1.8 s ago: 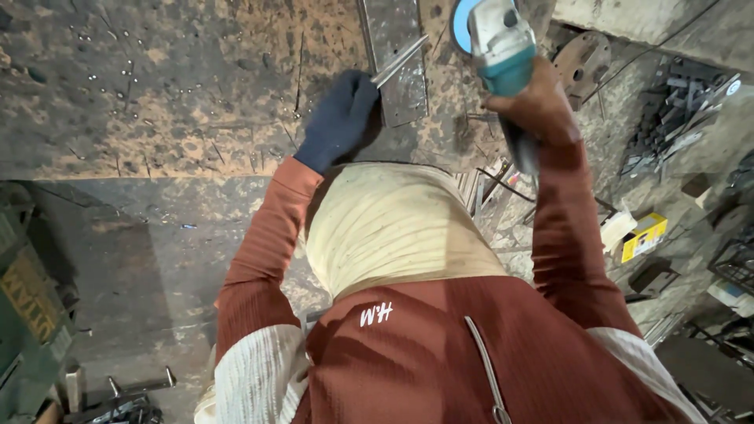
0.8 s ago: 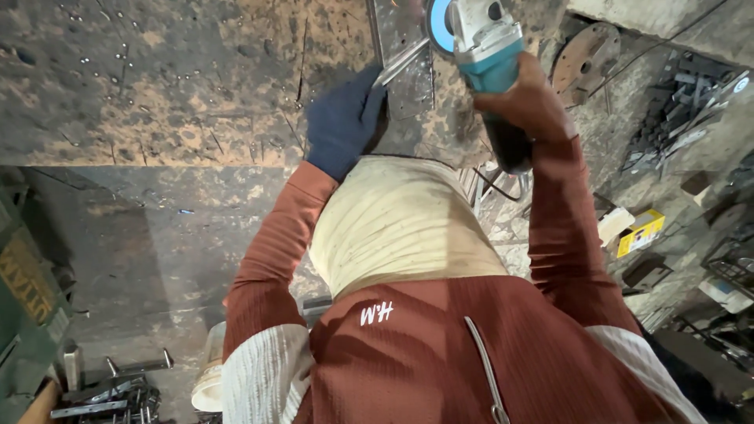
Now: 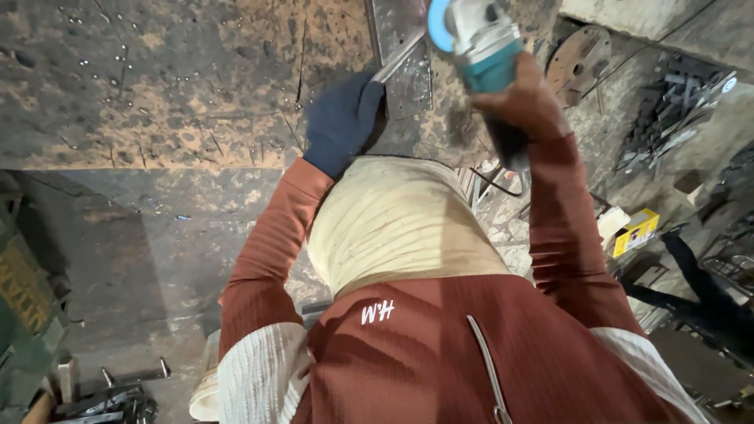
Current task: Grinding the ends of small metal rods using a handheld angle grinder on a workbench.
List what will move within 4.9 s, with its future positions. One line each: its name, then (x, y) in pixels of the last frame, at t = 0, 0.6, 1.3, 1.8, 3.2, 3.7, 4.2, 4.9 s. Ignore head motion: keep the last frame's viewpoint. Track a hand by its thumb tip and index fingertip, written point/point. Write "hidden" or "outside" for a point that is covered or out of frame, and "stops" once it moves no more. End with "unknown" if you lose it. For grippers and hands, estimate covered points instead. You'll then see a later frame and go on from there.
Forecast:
teal angle grinder with blue disc: (488, 54) (490, 56) (463, 64) (476, 47) (489, 40) (473, 39) (505, 57) (470, 85)
short steel rod: (398, 59) (398, 53) (395, 66) (402, 56) (398, 51) (388, 54) (387, 41) (370, 44)
left hand: (377, 84)/(377, 81) (371, 75)/(378, 91) (380, 81)/(382, 66) (382, 80)/(382, 61) (363, 58)/(382, 90) (359, 57)/(375, 93) (347, 51)/(370, 76) (342, 65)/(337, 49)
right hand: (477, 102)/(503, 68) (480, 104)/(509, 63) (464, 108)/(469, 66) (468, 97)/(477, 44) (472, 90)/(494, 38) (465, 86)/(501, 33) (489, 98)/(495, 62) (461, 130)/(476, 96)

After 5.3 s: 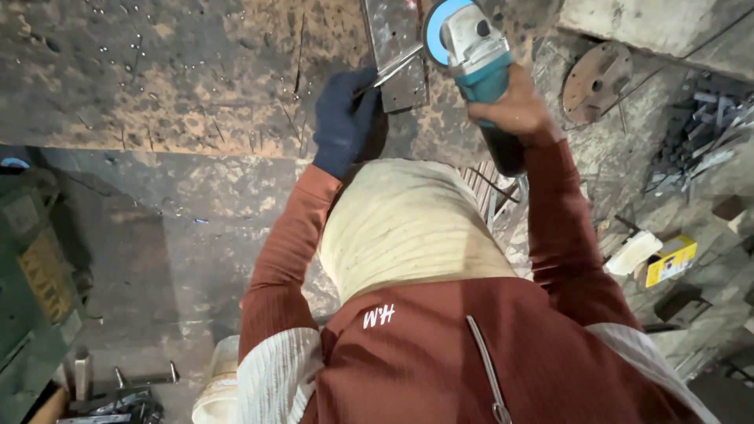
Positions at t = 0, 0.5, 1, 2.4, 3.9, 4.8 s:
teal angle grinder with blue disc: (478, 65) (506, 62) (459, 114) (467, 127) (466, 127) (460, 106)
short steel rod: (392, 68) (415, 72) (391, 80) (399, 59) (390, 66) (399, 68)
left hand: (372, 89)/(371, 72) (383, 104)/(390, 88) (384, 92)/(380, 73) (380, 78)/(373, 61) (370, 84)/(365, 66) (375, 76)/(379, 81)
right hand: (472, 117)/(487, 78) (493, 107)/(510, 69) (458, 155)/(468, 119) (460, 167)/(470, 130) (457, 166)/(464, 125) (451, 148)/(465, 99)

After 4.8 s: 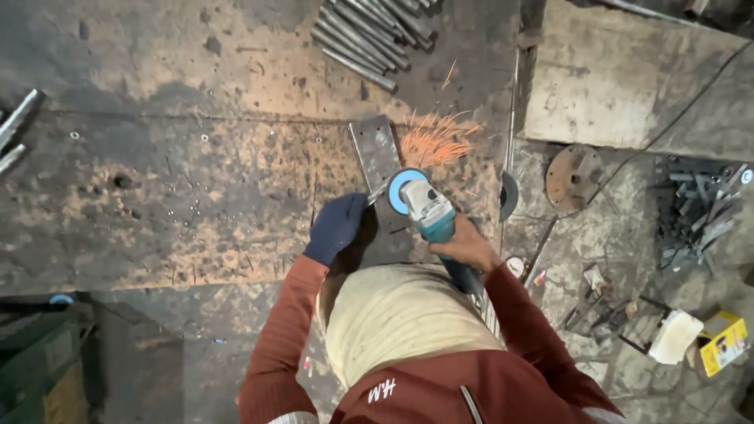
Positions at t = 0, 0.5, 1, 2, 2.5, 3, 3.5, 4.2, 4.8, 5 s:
short steel rod: (378, 193) (368, 187) (372, 191) (376, 171) (374, 170) (367, 167) (363, 166) (367, 174) (357, 181) (351, 182)
left hand: (361, 201)/(365, 203) (362, 202)/(353, 189) (367, 200)/(363, 195) (365, 191)/(356, 177) (363, 186)/(358, 174) (361, 187)/(353, 177) (354, 188)/(349, 176) (356, 191)/(353, 184) (336, 188)/(351, 208) (339, 198)/(351, 206)
right hand: (431, 248)/(436, 208) (438, 255)/(447, 217) (427, 243)/(435, 205) (439, 241)/(449, 206) (441, 239)/(451, 213) (438, 244)/(448, 212) (442, 241)/(449, 214) (427, 232)/(433, 194) (428, 235)/(427, 208) (435, 234)/(436, 207)

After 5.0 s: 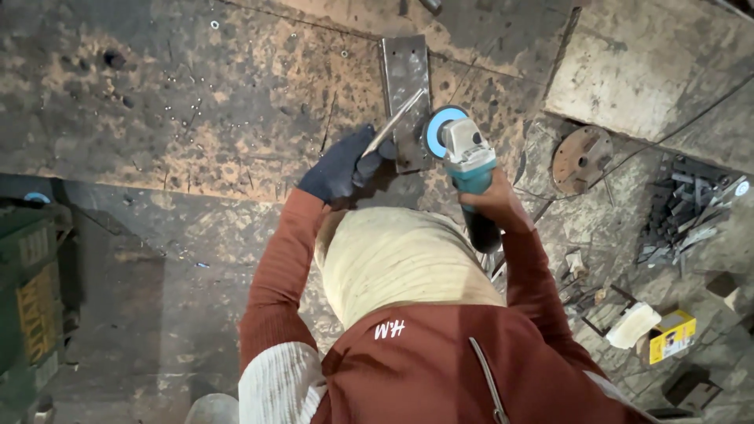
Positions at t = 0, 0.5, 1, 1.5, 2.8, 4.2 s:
short steel rod: (394, 121) (387, 107) (374, 103) (376, 98) outside outside
short steel rod: (430, 5) (430, 5) (430, 5) (430, 5) (430, 5) outside
left hand: (375, 138)/(385, 150) (374, 128)/(371, 109) (364, 124)/(356, 108) (366, 123)/(358, 106) outside/(29, 26) outside

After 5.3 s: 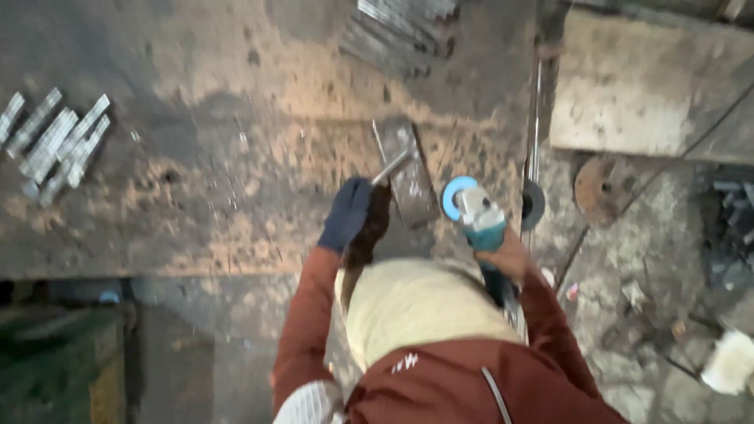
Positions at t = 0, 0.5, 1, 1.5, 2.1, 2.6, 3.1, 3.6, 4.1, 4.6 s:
teal angle grinder with blue disc: (483, 224) (481, 227) (477, 201) (467, 171) (438, 176) (433, 183) (431, 193) (439, 199) (430, 193) (432, 195)
short steel rod: (391, 168) (400, 185) (404, 188) (403, 190) (395, 196) (395, 200) (393, 207) stops
left hand: (366, 185)/(367, 183) (381, 205)/(381, 199) (384, 213)/(386, 207) (388, 215)/(386, 210) (388, 216)/(387, 215) stops
right hand: (476, 255)/(491, 219) (476, 257)/(484, 232) (471, 234)/(471, 204) (470, 207)/(488, 170) (446, 210)/(455, 164) (443, 213)/(448, 172) (443, 225)/(445, 176) stops

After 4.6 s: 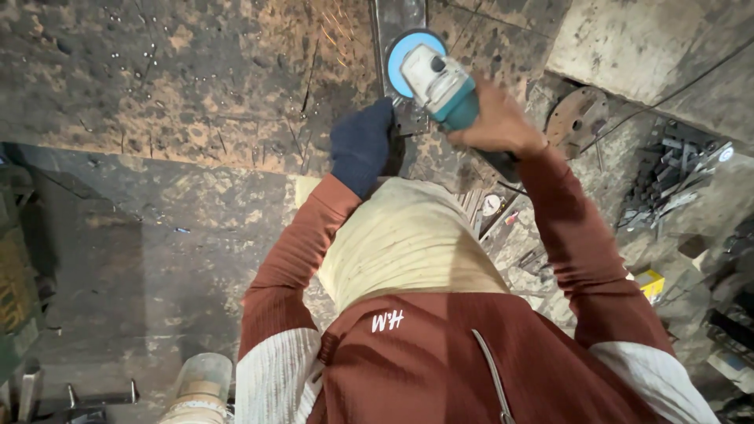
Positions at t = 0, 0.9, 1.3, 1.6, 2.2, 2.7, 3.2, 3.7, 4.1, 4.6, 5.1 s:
teal angle grinder with blue disc: (447, 94) (452, 91) (469, 72) (466, 68) (475, 67) (487, 53) (464, 66) (486, 61) (486, 63) (496, 55) (481, 128)
short steel rod: (397, 102) (398, 101) (403, 90) (405, 90) (406, 88) (412, 83) (406, 91) (412, 83) (409, 79) (413, 76) (411, 94)
left hand: (390, 117)/(387, 116) (392, 116)/(387, 129) (389, 114)/(385, 132) (391, 112)/(386, 129) (392, 114)/(388, 129) (393, 113)/(391, 122) (392, 113)/(391, 113) (394, 113)/(391, 125) (390, 108)/(387, 136) (391, 109)/(392, 132) (388, 126)/(385, 127)
right hand: (453, 142)/(467, 77) (457, 131)/(471, 79) (468, 117)/(493, 62) (461, 124)/(484, 67) (474, 113)/(498, 66) (483, 101)/(505, 50) (465, 113)/(492, 59) (479, 107)/(514, 57) (480, 114)/(508, 67) (486, 109)/(513, 62) (472, 167)/(477, 139)

